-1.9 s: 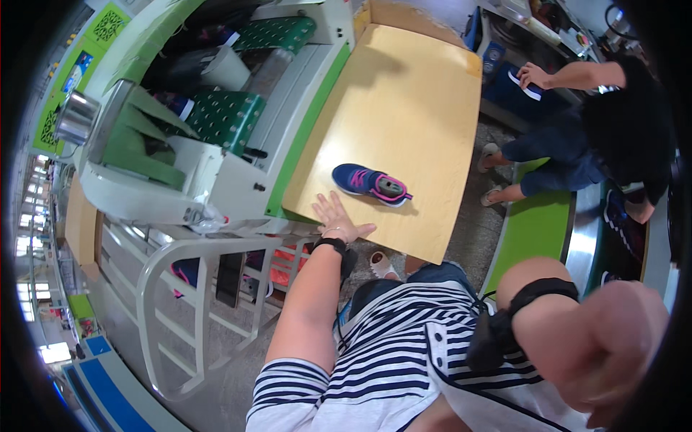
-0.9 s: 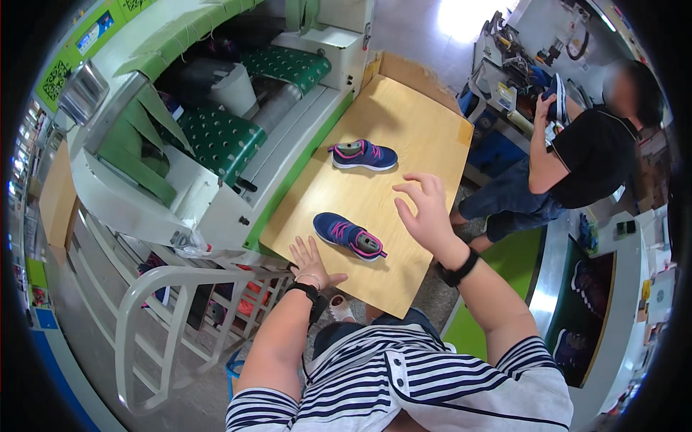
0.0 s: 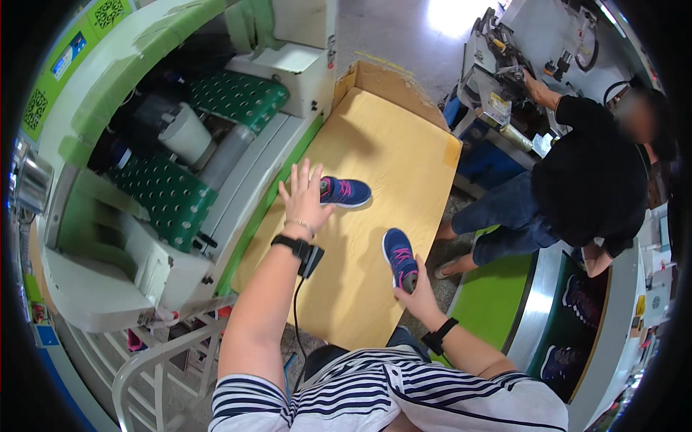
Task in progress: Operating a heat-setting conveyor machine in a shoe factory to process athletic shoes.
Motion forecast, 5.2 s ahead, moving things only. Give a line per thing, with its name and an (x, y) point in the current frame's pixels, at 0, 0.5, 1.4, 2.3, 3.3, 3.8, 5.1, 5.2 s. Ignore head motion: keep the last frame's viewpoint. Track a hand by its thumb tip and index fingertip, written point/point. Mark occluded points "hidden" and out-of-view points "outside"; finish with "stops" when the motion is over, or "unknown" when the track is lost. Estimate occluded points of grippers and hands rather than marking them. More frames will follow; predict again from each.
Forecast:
navy sneaker with pink laces: (400, 259) (389, 252) (218, 92) stops
navy sneaker with pink laces: (339, 192) (305, 230) (117, 157) stops
navy sneaker with pink laces: hidden hidden (333, 160) (352, 260) (357, 276) (357, 276) (291, 245) (270, 251)
left hand: (327, 208)/(314, 170) (310, 253)/(287, 241) (292, 288)/(251, 262) (307, 296)/(263, 268) (300, 282)/(274, 261) (284, 276)/(253, 250) (310, 260)/(279, 240) (293, 263)/(259, 246)
right hand: (398, 288)/(419, 256) (389, 278)/(408, 245) (331, 292)/(315, 267) (346, 238)/(346, 220) (410, 370)/(414, 367) (405, 360)/(406, 358) (418, 316)/(421, 309) (410, 292)/(412, 285)

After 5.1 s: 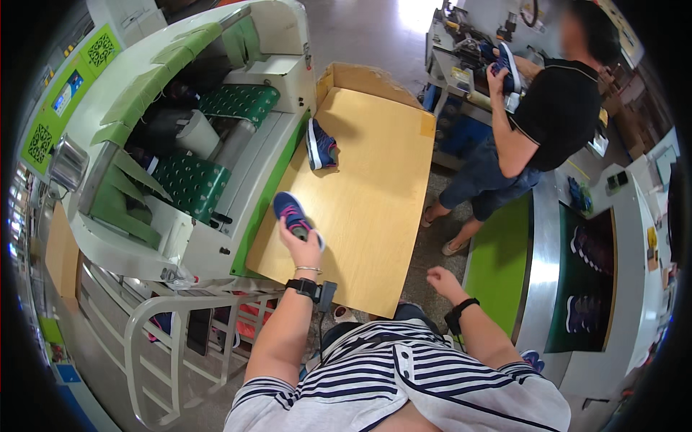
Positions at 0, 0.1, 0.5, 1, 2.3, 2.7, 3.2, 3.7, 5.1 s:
navy sneaker with pink laces: (295, 219) (277, 230) (282, 230) (282, 231) (173, 158) stops
navy sneaker with pink laces: (320, 145) (320, 145) (316, 139) (312, 186) (219, 95) stops
navy sneaker with pink laces: hidden hidden hidden hidden (327, 161) (326, 174) (348, 224) (371, 245) (373, 247)
left hand: (313, 233)/(284, 219) (300, 239)/(268, 227) (312, 247)/(266, 238) (307, 252)/(269, 241) (312, 276)/(271, 262) (311, 274)/(270, 261) (313, 267)/(272, 253) (308, 267)/(265, 242) (312, 269)/(267, 245)
right hand: (426, 278)/(428, 272) (412, 254)/(414, 248) (310, 165)/(337, 140) (331, 222)/(335, 185) (316, 246)/(307, 236) (327, 152)/(334, 139) (358, 235)/(362, 221) (378, 262)/(388, 245) (379, 264)/(389, 245)

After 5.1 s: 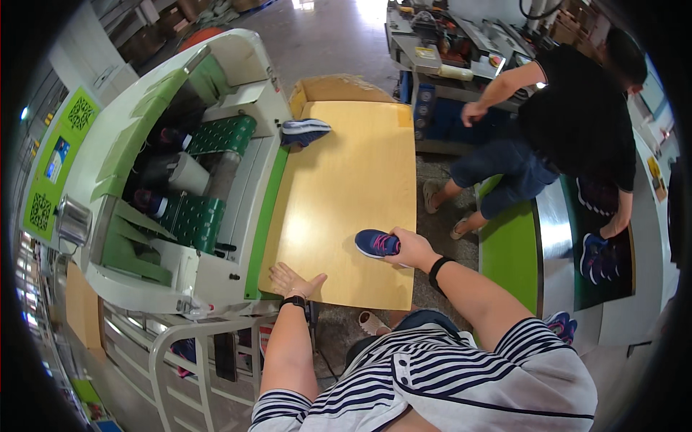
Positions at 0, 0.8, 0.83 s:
navy sneaker with pink laces: (378, 244) (355, 265) (355, 265)
right hand: (386, 258)/(393, 238) (297, 194)/(294, 173) (304, 191)/(300, 171)

